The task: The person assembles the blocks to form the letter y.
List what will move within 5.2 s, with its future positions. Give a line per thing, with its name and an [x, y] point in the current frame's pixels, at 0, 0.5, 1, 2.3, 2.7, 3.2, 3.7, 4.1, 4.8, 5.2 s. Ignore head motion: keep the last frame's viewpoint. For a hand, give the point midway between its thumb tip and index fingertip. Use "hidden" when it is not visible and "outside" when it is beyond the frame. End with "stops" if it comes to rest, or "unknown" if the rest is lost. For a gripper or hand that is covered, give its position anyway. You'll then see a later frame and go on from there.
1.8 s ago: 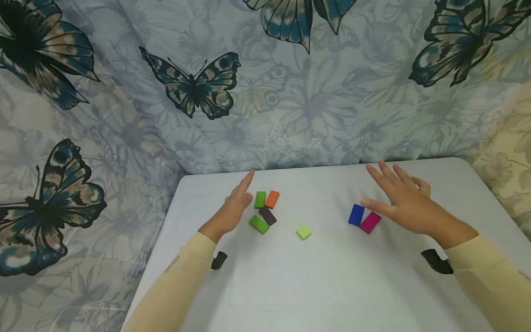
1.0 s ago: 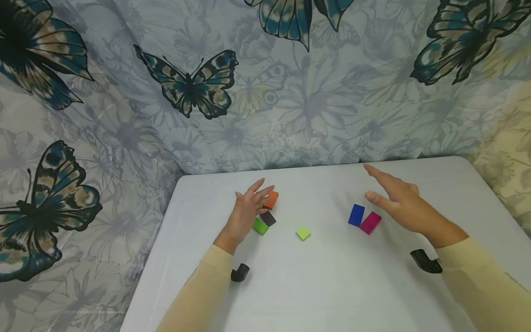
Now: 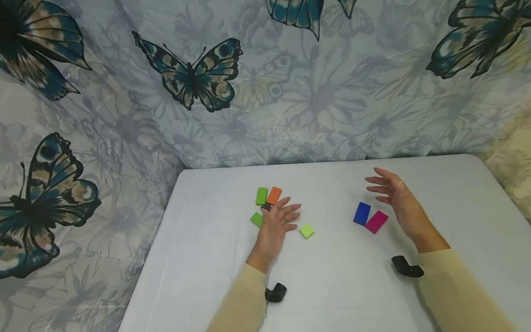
blue rectangular block: [362, 214] [362, 214] [362, 214] [361, 208] [358, 206] [345, 209] [333, 215] [331, 216] stops
left hand: [288, 203] [311, 225] [312, 229] [312, 228] [313, 225] [315, 221] [315, 221] [316, 221] stops
right hand: [392, 175] [387, 188] [369, 207] [367, 209] [365, 207] [351, 210] [339, 215] stops

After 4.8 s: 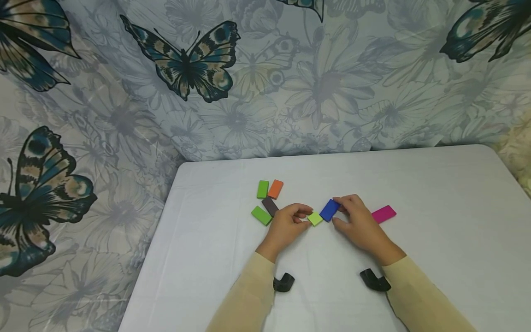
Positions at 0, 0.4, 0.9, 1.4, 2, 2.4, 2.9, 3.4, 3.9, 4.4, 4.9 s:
left hand: [319, 217] [320, 219] [322, 219] [322, 219] [323, 219] [322, 219] [322, 219] [322, 219] [322, 218] [326, 222] [341, 238]
right hand: [342, 210] [341, 210] [342, 210] [341, 210] [341, 210] [341, 210] [341, 211] [341, 210] [343, 208] [355, 198] [383, 191]

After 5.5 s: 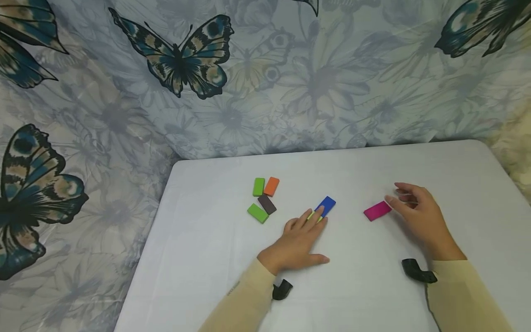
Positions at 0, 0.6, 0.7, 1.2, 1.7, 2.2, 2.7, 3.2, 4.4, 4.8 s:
magenta rectangular block: [377, 211] [377, 211] [377, 211] [380, 208] [382, 205] [384, 202] stops
right hand: [400, 191] [389, 201] [389, 201] [384, 206] [388, 205] stops

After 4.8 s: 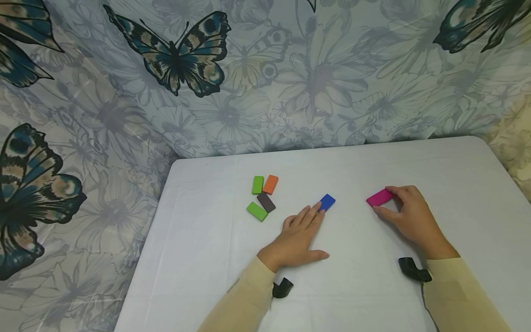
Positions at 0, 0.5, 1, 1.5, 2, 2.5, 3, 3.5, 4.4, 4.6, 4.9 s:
magenta rectangular block: [380, 197] [379, 197] [380, 197] [378, 197] [375, 194] [366, 191] [355, 188] [345, 186] [340, 188] stops
right hand: [390, 200] [388, 200] [389, 199] [388, 198] [385, 196] [375, 192] [365, 189] [353, 187] stops

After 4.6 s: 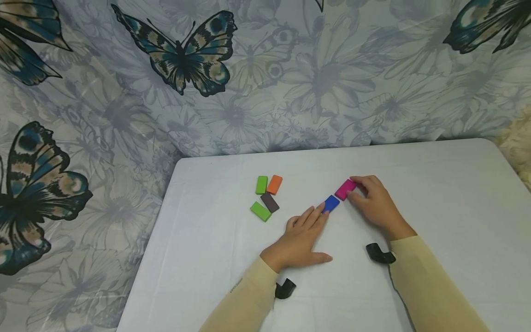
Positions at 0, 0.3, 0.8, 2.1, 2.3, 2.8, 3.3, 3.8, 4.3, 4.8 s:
left hand: [338, 235] [331, 221] [325, 217] [324, 216] [324, 216] [326, 218] [323, 213] [292, 198] [261, 196] [273, 206]
right hand: [359, 186] [358, 187] [357, 188] [354, 190] [354, 190] [353, 192] [347, 208] [334, 229] [324, 237] [326, 239]

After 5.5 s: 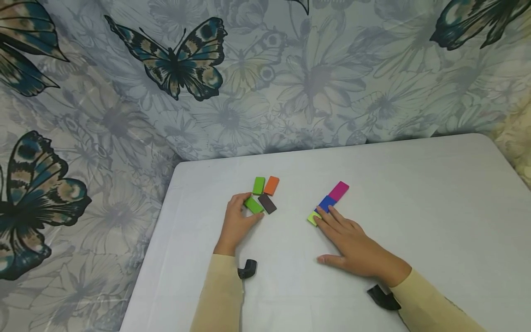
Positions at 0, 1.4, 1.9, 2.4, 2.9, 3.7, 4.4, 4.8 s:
green rectangular block: [253, 206] [264, 199] [283, 204] [298, 205] [302, 204] stops
left hand: [264, 204] [273, 197] [294, 202] [309, 203] stops

